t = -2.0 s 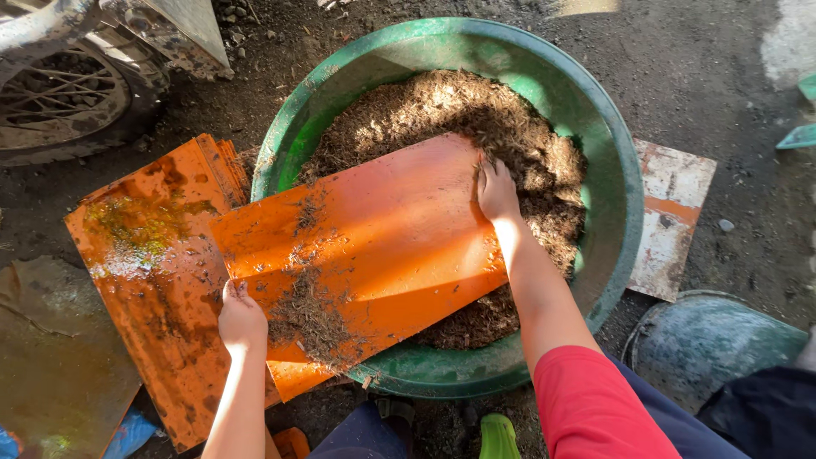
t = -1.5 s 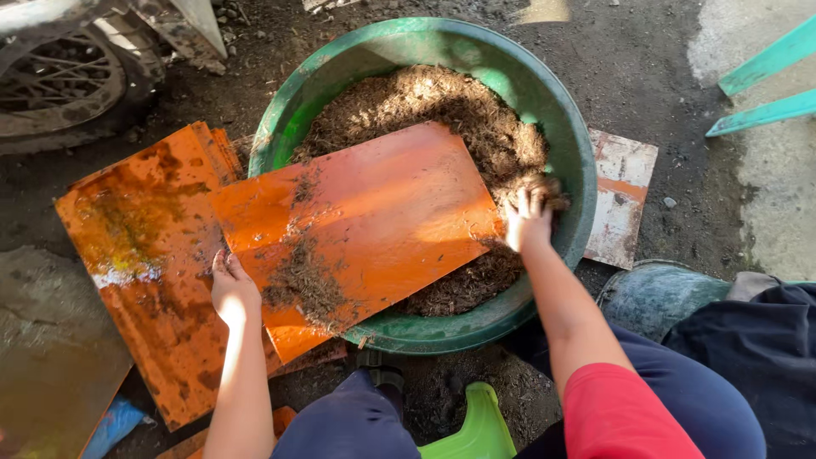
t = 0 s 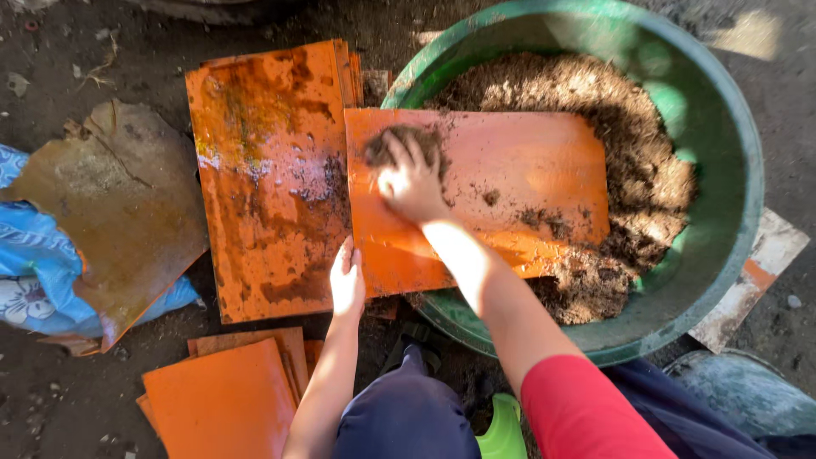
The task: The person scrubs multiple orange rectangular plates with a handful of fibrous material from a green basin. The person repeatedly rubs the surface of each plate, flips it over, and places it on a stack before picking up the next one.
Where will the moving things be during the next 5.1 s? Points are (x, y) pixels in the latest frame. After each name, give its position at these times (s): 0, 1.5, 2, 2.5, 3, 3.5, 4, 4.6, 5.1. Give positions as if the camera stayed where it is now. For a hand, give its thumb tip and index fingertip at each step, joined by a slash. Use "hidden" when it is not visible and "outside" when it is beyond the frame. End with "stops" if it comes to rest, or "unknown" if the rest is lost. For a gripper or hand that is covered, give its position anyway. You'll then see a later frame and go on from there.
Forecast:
orange rectangular plate: (474, 198) (473, 200) (476, 200) (475, 208) (463, 211) (456, 198) (446, 199) (466, 195) (452, 194)
handful of brown fibrous material: (402, 149) (450, 258) (383, 152) (375, 122) (583, 164) (397, 195) (594, 235) (383, 258) (474, 233)
left hand: (356, 252)/(351, 238) (325, 248)/(348, 228) (360, 250)/(351, 234) (366, 266)/(347, 244) (361, 269)/(340, 248) (350, 255)/(332, 237) (339, 255)/(327, 236) (303, 246)/(333, 219) (345, 241)/(340, 231)
right hand: (384, 181)/(387, 184) (426, 278)/(419, 249) (363, 176)/(360, 169) (350, 137)/(345, 126) (554, 166)/(564, 151) (373, 194)/(382, 154) (588, 216)/(610, 212) (363, 288)/(355, 279) (457, 228)/(460, 227)

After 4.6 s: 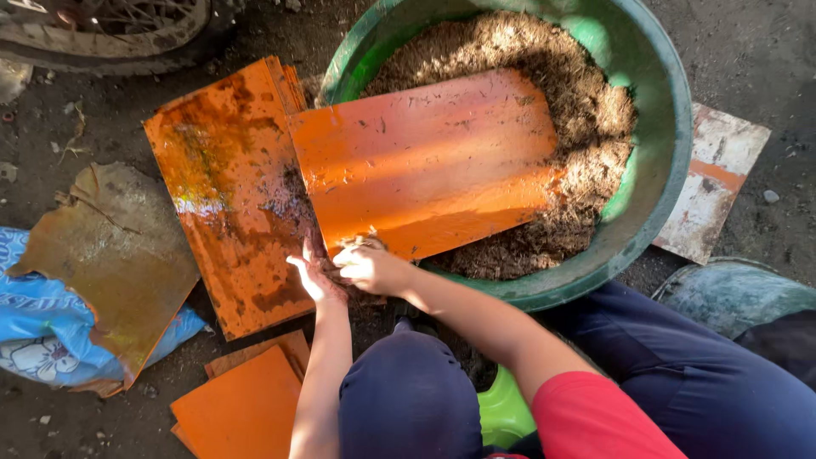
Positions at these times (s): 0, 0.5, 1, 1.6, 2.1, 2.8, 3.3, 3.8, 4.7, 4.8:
orange rectangular plate: (425, 172) (416, 176) (398, 178) (306, 195) (323, 202) (332, 205) (343, 207) (354, 202) (376, 185) (375, 183)
handful of brown fibrous material: (361, 249) (440, 205) (553, 190) (561, 193) (442, 171) (414, 109) (529, 151) (497, 117) (527, 169) hidden
left hand: (282, 254)/(307, 224) (325, 242)/(320, 235) (314, 228)/(311, 234) (188, 244)/(189, 251) (209, 243)/(207, 252) (217, 245)/(218, 252) (224, 243)/(220, 249) (234, 248)/(236, 253) (302, 194)/(274, 172) (334, 171)/(322, 153)
right hand: (348, 280)/(339, 274) (422, 205)/(426, 203) (525, 183)/(533, 169) (551, 193)/(564, 171) (436, 192)/(431, 169) (397, 119)/(398, 99) (496, 157)/(501, 137) (502, 99)/(488, 100) (526, 188)/(521, 157) (527, 165)/(531, 137)

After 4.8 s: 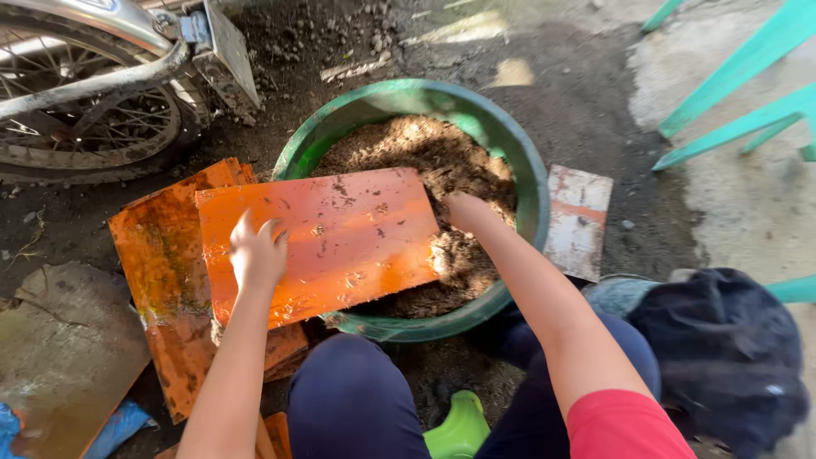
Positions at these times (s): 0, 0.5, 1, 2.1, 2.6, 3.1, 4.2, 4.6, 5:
orange rectangular plate: (321, 245) (345, 269) (349, 251) hidden hidden hidden outside outside outside
left hand: (284, 237)/(274, 224) (231, 237)/(221, 231) (230, 246)/(218, 256) unknown
right hand: (444, 220)/(444, 199) (450, 212)/(437, 179) (443, 204)/(438, 176) (445, 204)/(442, 180) (450, 207)/(447, 181) (453, 199)/(448, 175) (457, 236)/(453, 211) (450, 236)/(449, 213) (446, 236)/(442, 213)

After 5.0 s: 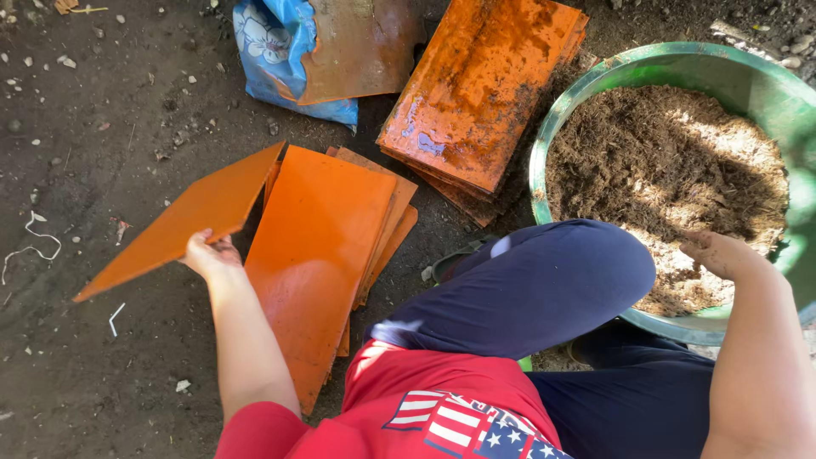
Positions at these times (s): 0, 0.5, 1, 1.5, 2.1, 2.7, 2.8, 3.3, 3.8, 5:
orange rectangular plate: (191, 217) (255, 241) (294, 252) (294, 193) stops
orange rectangular plate: (482, 87) (482, 87) (482, 87) (482, 87) (482, 87) (482, 87) (482, 87) (504, 75) (509, 72) outside
left hand: (202, 227)/(174, 220) (232, 335)/(226, 324) (275, 310)/(256, 307) (476, 182)/(476, 177) (483, 168)/(477, 178) (474, 167)/(468, 177) (475, 167)/(466, 183) (469, 183)/(474, 192) (468, 170)/(473, 179) outside
right hand: (669, 244)/(681, 227) (667, 257)/(682, 239) (666, 268)/(680, 253) (646, 239)/(657, 224) (640, 182)/(637, 178) (654, 185)/(648, 178) (653, 186)/(646, 180) (649, 187)/(642, 183) (648, 190)/(641, 186) (702, 206)/(701, 199)

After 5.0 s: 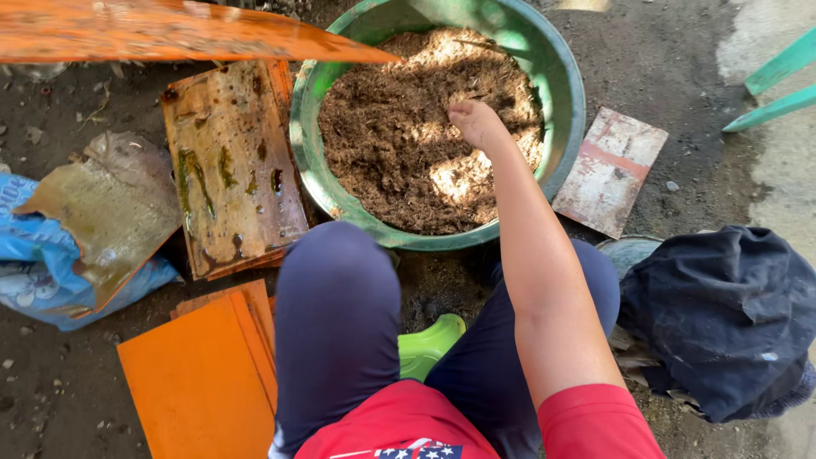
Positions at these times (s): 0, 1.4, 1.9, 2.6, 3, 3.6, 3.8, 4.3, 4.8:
orange rectangular plate: (166, 32) (335, 156) (348, 152) (361, 160) (362, 153) (359, 158) (362, 158) (345, 163) (351, 176)
handful of brown fibrous material: hidden (499, 185) (376, 160) (472, 137) (352, 189) (492, 154) (438, 170) (345, 187) (476, 170)
left hand: (35, 59)/(31, 46) (234, 185)/(229, 183) (266, 191)/(259, 188) (281, 205)/(272, 202) (280, 195)/(269, 192) (274, 198)/(261, 192) (276, 193)/(265, 190) (243, 197)/(237, 185) (252, 196)/(247, 187)
right hand: (449, 119)/(449, 112) (487, 185)/(498, 176) (385, 140)/(366, 151) (474, 126)/(476, 125) (334, 193)/(344, 182) (479, 152)/(491, 143) (423, 171)/(438, 159) (322, 200)/(326, 172) (457, 165)/(471, 155)

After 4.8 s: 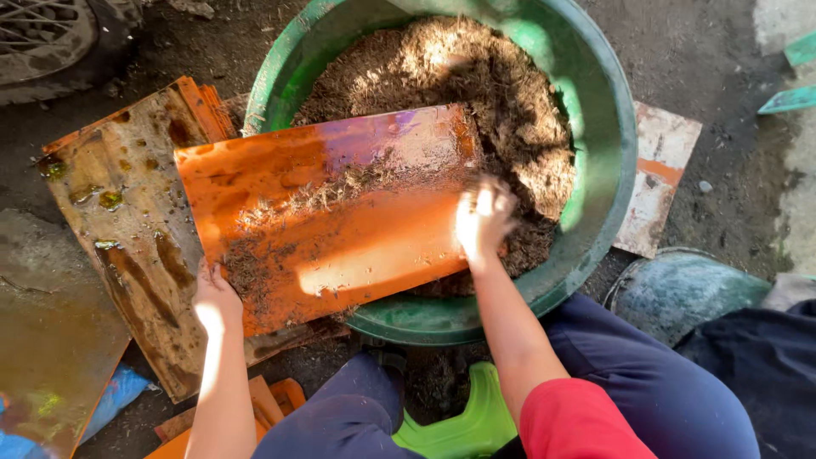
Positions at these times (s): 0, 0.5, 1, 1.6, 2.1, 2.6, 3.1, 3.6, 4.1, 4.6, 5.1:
orange rectangular plate: (331, 214) (346, 213) (362, 212) (355, 213) (353, 211) (353, 222) (348, 217) (346, 219) (346, 213) stops
handful of brown fibrous material: (488, 198) (429, 224) (340, 172) (526, 140) (466, 166) (363, 128) (332, 134) (360, 156) (502, 180) (301, 220) (505, 180)
left hand: (214, 273)/(203, 259) (223, 265)/(210, 252) (249, 271)/(232, 260) (235, 275)/(222, 267) (233, 267)/(223, 258) (236, 278)/(220, 266) (233, 279)/(218, 264) (236, 280)/(225, 267) (240, 269)/(227, 261) (243, 266)/(231, 253) (241, 270)/(227, 261)
right hand: (464, 193)/(479, 180) (432, 213)/(422, 213) (325, 187)/(315, 157) (501, 159)/(509, 128) (452, 190)/(457, 157) (359, 132)/(363, 103) (321, 143)/(325, 133) (337, 173)/(340, 133) (483, 180)/(493, 164) (298, 247)/(272, 214) (486, 184)/(495, 177)

